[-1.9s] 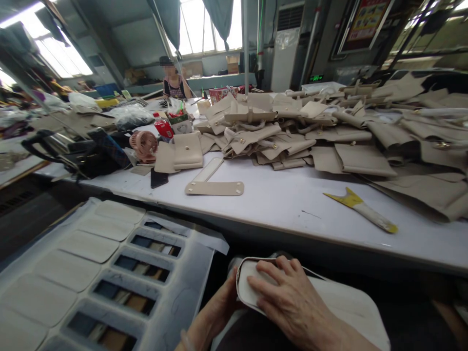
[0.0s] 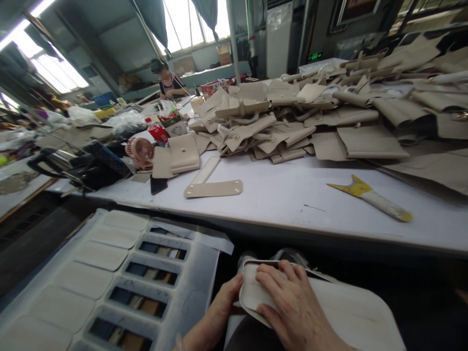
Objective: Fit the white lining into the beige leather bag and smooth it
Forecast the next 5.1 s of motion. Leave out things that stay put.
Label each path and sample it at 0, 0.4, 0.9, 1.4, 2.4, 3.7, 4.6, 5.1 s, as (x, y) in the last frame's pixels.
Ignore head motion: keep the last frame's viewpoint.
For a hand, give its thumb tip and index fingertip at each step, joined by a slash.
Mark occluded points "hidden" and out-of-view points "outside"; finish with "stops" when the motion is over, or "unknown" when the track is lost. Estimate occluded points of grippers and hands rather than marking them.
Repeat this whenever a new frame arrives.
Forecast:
beige leather bag with white lining panel: (318, 307) (320, 302) (321, 302) (315, 307) (304, 297) (307, 303) (301, 299) (296, 296)
left hand: (240, 275)/(252, 274) (247, 275)/(253, 264) (251, 270)/(261, 266) (248, 274)/(248, 253) outside/(392, 336) outside/(384, 334) (366, 327)/(381, 334) (350, 311)/(378, 319)
right hand: (263, 299)/(254, 282) (264, 300)/(256, 282) (266, 298)/(256, 279) (258, 305)/(260, 287) (354, 274)/(324, 282) (406, 289)/(372, 287) (389, 310)/(387, 317) (402, 328)/(383, 332)

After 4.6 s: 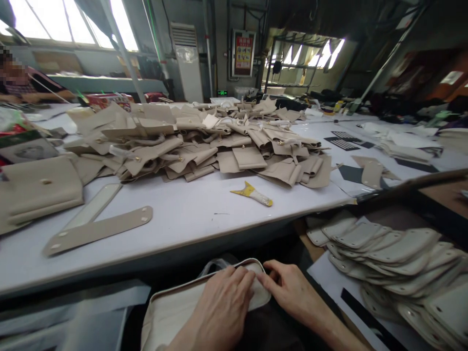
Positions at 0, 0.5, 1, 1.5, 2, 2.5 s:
beige leather bag with white lining panel: (203, 304) (201, 304) (214, 306) (214, 303) stops
left hand: (245, 294)/(255, 292) (239, 288)/(256, 282) (251, 263)/(262, 265) (253, 264)/(262, 272) (252, 265)/(262, 273) (247, 270)/(258, 273)
right hand: (257, 271)/(260, 276) (264, 279)/(259, 289) (263, 287)/(258, 286) (264, 279)/(256, 282) (260, 270)/(255, 290) (248, 272)/(251, 292)

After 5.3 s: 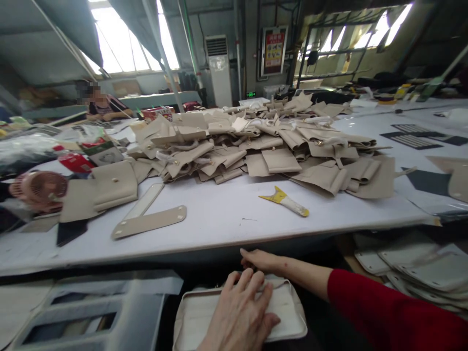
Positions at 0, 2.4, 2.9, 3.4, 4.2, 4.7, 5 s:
beige leather bag with white lining panel: (238, 312) (218, 330) (236, 323) (235, 324) (230, 318) (235, 314) (235, 316)
right hand: (237, 251)/(238, 263) (188, 298)/(185, 297) (255, 294)/(246, 286) (228, 296)/(225, 295) (283, 309)/(263, 309) unknown

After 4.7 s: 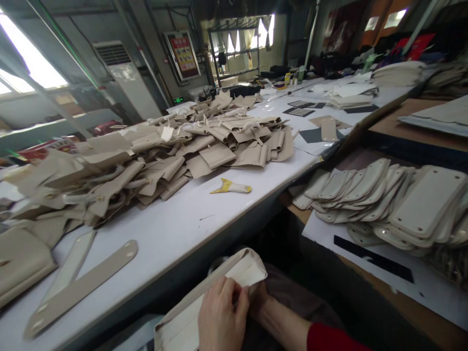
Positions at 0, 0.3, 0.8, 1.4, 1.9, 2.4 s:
beige leather bag with white lining panel: (208, 300) (209, 301) (209, 311) stops
left hand: (241, 287)/(241, 300) (241, 287)/(240, 301) (242, 288)/(242, 302) (239, 292)/(239, 291) (224, 311)/(229, 320) (206, 330)/(211, 340)

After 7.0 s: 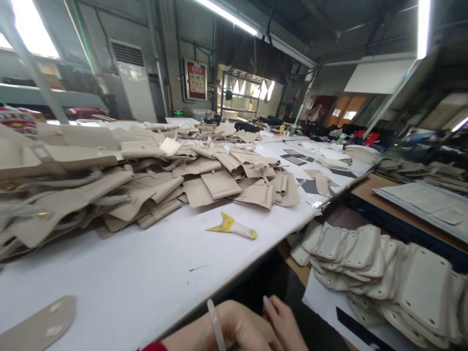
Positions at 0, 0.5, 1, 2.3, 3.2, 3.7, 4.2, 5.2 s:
yellow scraper with taped handle: (233, 227) (228, 223) outside outside outside outside outside (252, 337)
left hand: outside outside outside outside outside/(289, 321) (277, 350)/(271, 313) outside outside
right hand: (263, 290)/(266, 306) (229, 234)/(229, 227) outside outside outside outside outside outside

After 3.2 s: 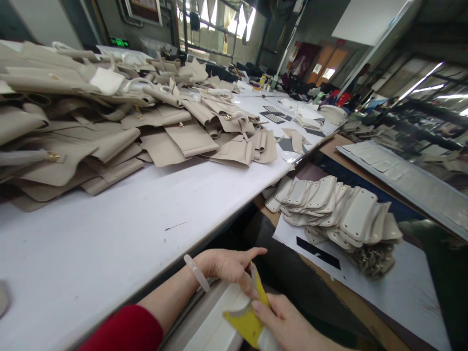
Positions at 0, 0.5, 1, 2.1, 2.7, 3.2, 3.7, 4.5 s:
beige leather bag with white lining panel: (212, 322) outside outside (228, 339) (228, 350) outside outside outside
yellow scraper with taped handle: (256, 322) (240, 336) (298, 305) (235, 269) (245, 261) (251, 255) (257, 257) (251, 262)
left hand: (252, 309)/(264, 252) (257, 275)/(251, 250) (242, 284)/(241, 289) (238, 281)/(234, 306) (241, 283)/(225, 314) (239, 285)/(227, 319) (240, 287)/(217, 252) (240, 287)/(239, 274)
right hand: (249, 300)/(247, 317) (234, 299)/(233, 350) (284, 299)/(270, 318) (243, 284)/(243, 291) unknown

